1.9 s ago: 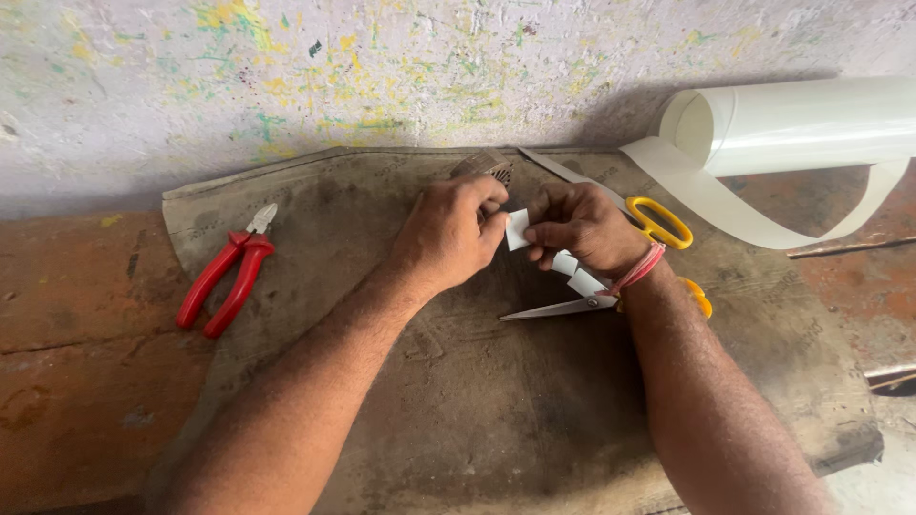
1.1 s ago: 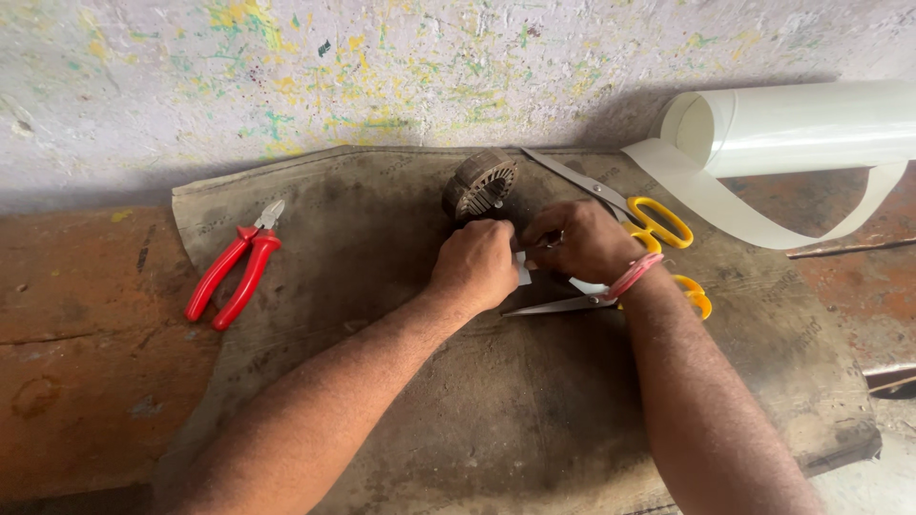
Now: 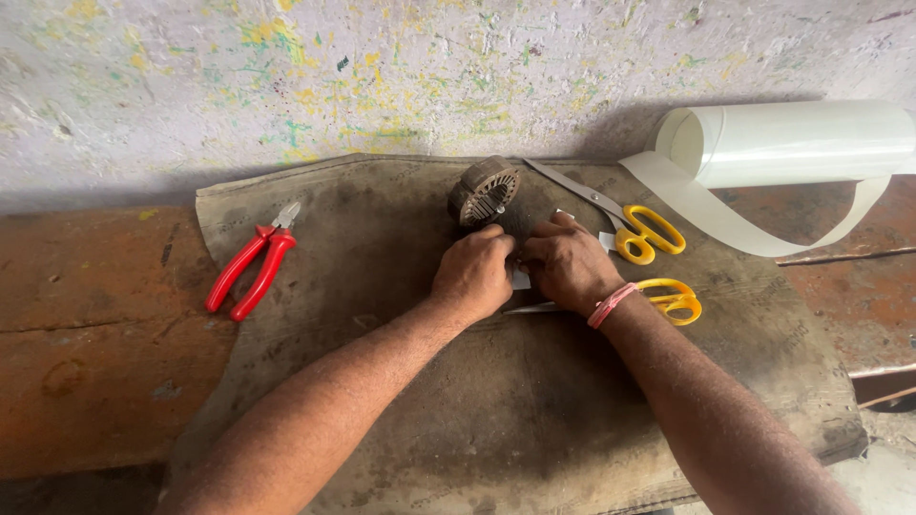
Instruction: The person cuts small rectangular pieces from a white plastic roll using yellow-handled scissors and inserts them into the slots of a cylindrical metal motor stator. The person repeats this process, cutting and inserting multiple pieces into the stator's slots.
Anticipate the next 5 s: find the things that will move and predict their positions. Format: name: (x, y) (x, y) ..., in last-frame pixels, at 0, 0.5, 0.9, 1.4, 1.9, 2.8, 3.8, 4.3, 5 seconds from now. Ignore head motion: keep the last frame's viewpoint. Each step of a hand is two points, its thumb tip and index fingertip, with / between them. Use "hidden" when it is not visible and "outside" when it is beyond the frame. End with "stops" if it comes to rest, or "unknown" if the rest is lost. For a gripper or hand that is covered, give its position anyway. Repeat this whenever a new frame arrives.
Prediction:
yellow-handled scissors: (644, 300) (644, 300) (644, 300) (644, 300) (594, 306) (655, 308) (649, 285) (640, 286) (640, 295)
left hand: (499, 267)/(504, 257) (501, 269)/(508, 260) (503, 264)/(506, 266) (500, 268)/(507, 269) (513, 285)/(510, 270) (515, 263)/(505, 260) (518, 304)/(503, 296) stops
right hand: (528, 266)/(525, 262) (530, 269)/(525, 265) (535, 276)/(527, 270) (545, 288)/(525, 267) (558, 315)/(546, 296) (545, 273)/(564, 264) (536, 260)/(553, 254) (532, 266)/(551, 262) (545, 289)/(542, 264)

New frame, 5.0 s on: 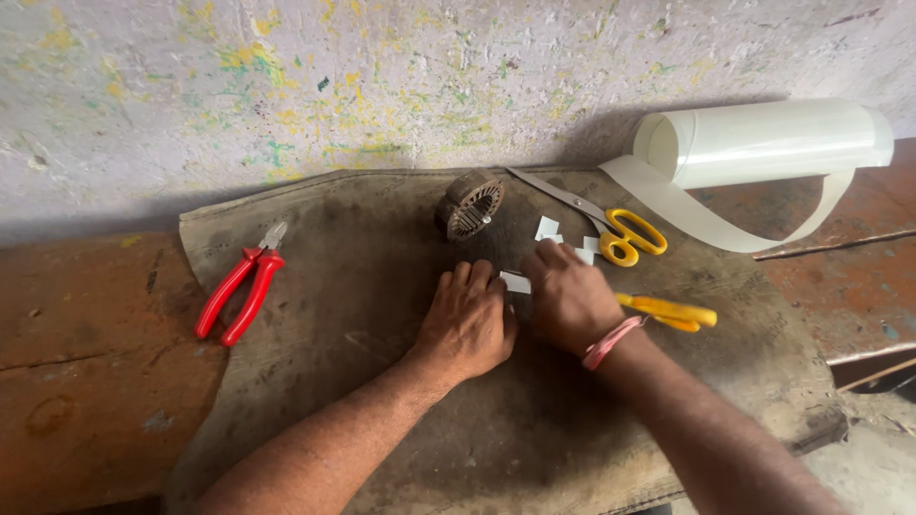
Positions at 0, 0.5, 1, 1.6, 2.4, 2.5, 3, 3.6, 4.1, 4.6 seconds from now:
small white plastic piece: (515, 283) (505, 281) (509, 279) (509, 281) (501, 274) (494, 264) (460, 218) stops
yellow-handled scissors: (624, 300) (603, 295) stops
left hand: (504, 311)/(492, 301) (485, 297)/(504, 246) (482, 298)/(499, 247) (492, 281)/(501, 246) (491, 283)/(493, 268) (484, 257)/(479, 246) (454, 240)/(419, 184) (445, 230)/(428, 185) stops
right hand: (532, 298)/(527, 273) (535, 308)/(514, 277) (533, 315)/(515, 289) (529, 314)/(521, 298) (519, 280)/(514, 275) (520, 256)/(516, 251) (473, 241)/(472, 227) (476, 236)/(462, 221) (474, 243)/(465, 224) (474, 239)/(463, 212)

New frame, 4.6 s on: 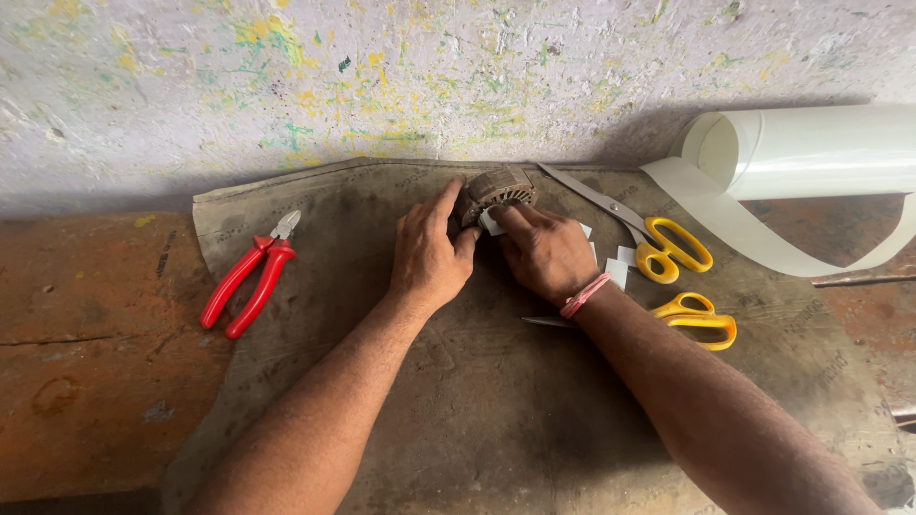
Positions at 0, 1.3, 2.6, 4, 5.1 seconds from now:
small white plastic piece: (491, 223) (488, 246) (495, 134) (465, 117) (464, 117)
yellow-handled scissors: (621, 212) (619, 214) (573, 189) (522, 206) (535, 211)
left hand: (474, 233)/(456, 178) (477, 244)/(474, 242) (499, 114)/(502, 125) (461, 114)/(463, 124) (464, 116)/(464, 128)
right hand: (505, 243)/(496, 214) (667, 247)/(671, 231) (621, 269)/(584, 216) (554, 306)/(527, 222) (564, 295)/(543, 222)

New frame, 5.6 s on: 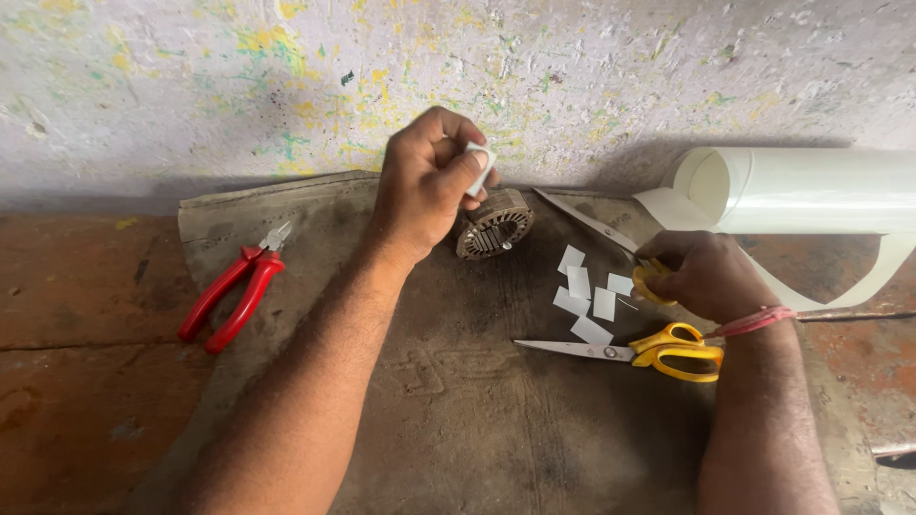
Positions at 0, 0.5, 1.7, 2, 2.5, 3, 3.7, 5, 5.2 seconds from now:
small white plastic piece: (479, 167) (535, 307) (506, 330) (506, 333) (507, 337) (507, 341) (505, 331) (521, 327) (521, 328)
yellow-handled scissors: (613, 352) (613, 352) (613, 352) (613, 352) (613, 352) (613, 352) (649, 392) (668, 388) (667, 379)
left hand: (483, 154)/(484, 149) (539, 290)/(532, 291) (492, 327)/(493, 313) (488, 326)/(492, 317) (490, 323)/(491, 330) (484, 327)/(489, 336) (504, 348)/(489, 330) (503, 352)/(499, 330) (506, 352)/(500, 329)
right hand: (645, 279)/(645, 256) (625, 264)/(627, 250) (517, 330)/(512, 319) (525, 329)/(515, 323) (525, 335)/(520, 330) (538, 348)/(521, 336) (574, 361)/(557, 336) (534, 319)/(552, 317) (530, 323)/(541, 316)

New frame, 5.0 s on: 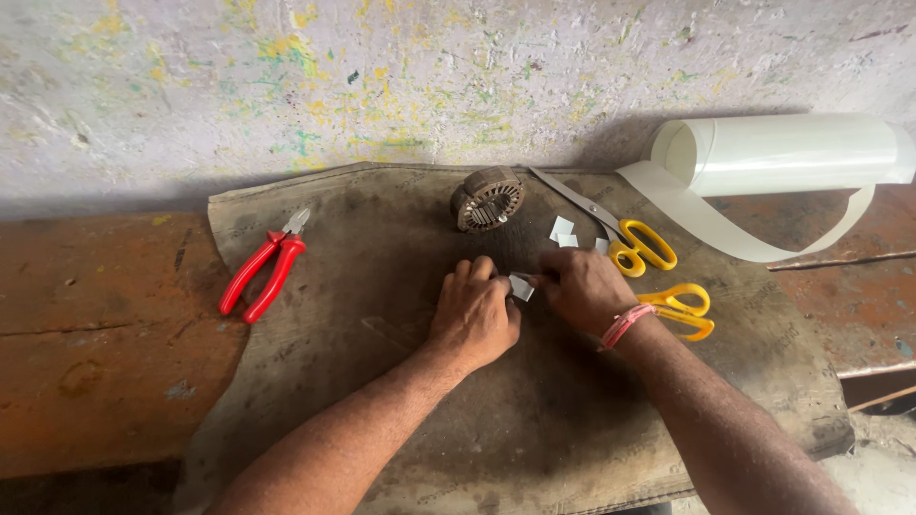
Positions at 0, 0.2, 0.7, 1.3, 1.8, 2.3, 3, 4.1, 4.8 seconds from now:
small white plastic piece: (521, 288) (521, 289) (520, 286) (521, 279) (514, 279) (516, 276) (514, 279) (508, 244) (502, 255)
yellow-handled scissors: (637, 302) (634, 295) (630, 300) (634, 308) (607, 296) stops
left hand: (507, 311)/(502, 292) (509, 311)/(503, 292) (508, 309)/(502, 291) (516, 310)/(504, 294) (491, 283)/(519, 244) (484, 283)/(508, 257) (496, 280)/(508, 257) (495, 254)/(495, 228) (484, 255)/(484, 250)
right hand: (531, 279)/(547, 276) (528, 283)/(537, 277) (528, 282)/(528, 273) (541, 289)/(535, 275) (542, 304)/(518, 277) (538, 311)/(520, 287) (539, 316)/(515, 295) (511, 263)/(513, 239) (496, 273)/(491, 238)

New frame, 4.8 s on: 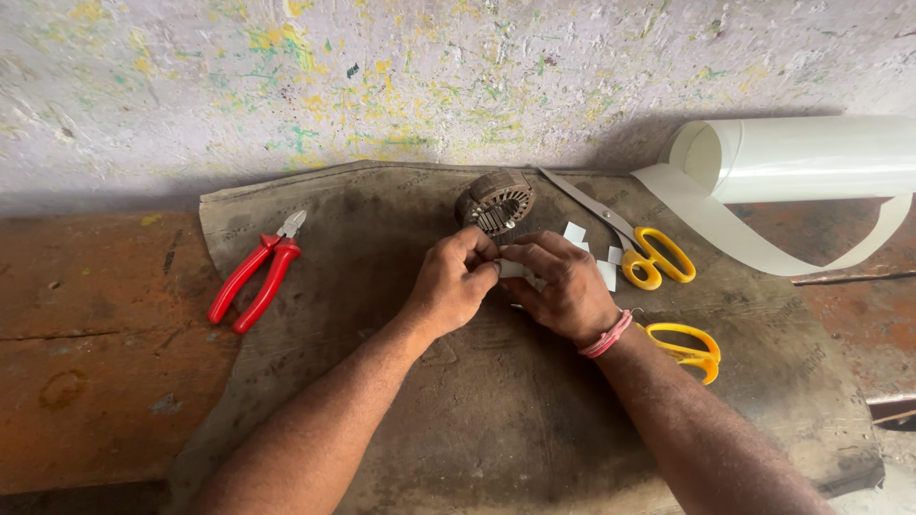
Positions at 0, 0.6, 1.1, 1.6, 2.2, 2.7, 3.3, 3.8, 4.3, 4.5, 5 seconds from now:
small white plastic piece: (514, 269) (497, 272) (506, 268) (513, 274) (507, 276) (535, 251) (529, 234) (528, 224) (522, 230) hidden hidden
slotted metal motor stator: (495, 203) (495, 203) (495, 203) (495, 203) (495, 203) (495, 203) (505, 204) (508, 200) stops
left hand: (494, 267)/(494, 262) (490, 273)/(489, 272) (489, 267)/(487, 267) (502, 274)/(499, 271) (492, 272)/(493, 269) (487, 218)/(464, 174) (505, 196)/(489, 176) (513, 197)/(492, 172) (518, 202)/(498, 174) stops
right hand: (507, 288)/(503, 252) (506, 290)/(501, 268) (520, 273)/(517, 258) (523, 278)/(529, 275) (506, 293)/(504, 265) (535, 260)/(540, 245) (531, 239)/(541, 227) (528, 232)/(532, 228) (524, 231)/(528, 230) (523, 231)/(524, 221) (518, 240)/(522, 231)

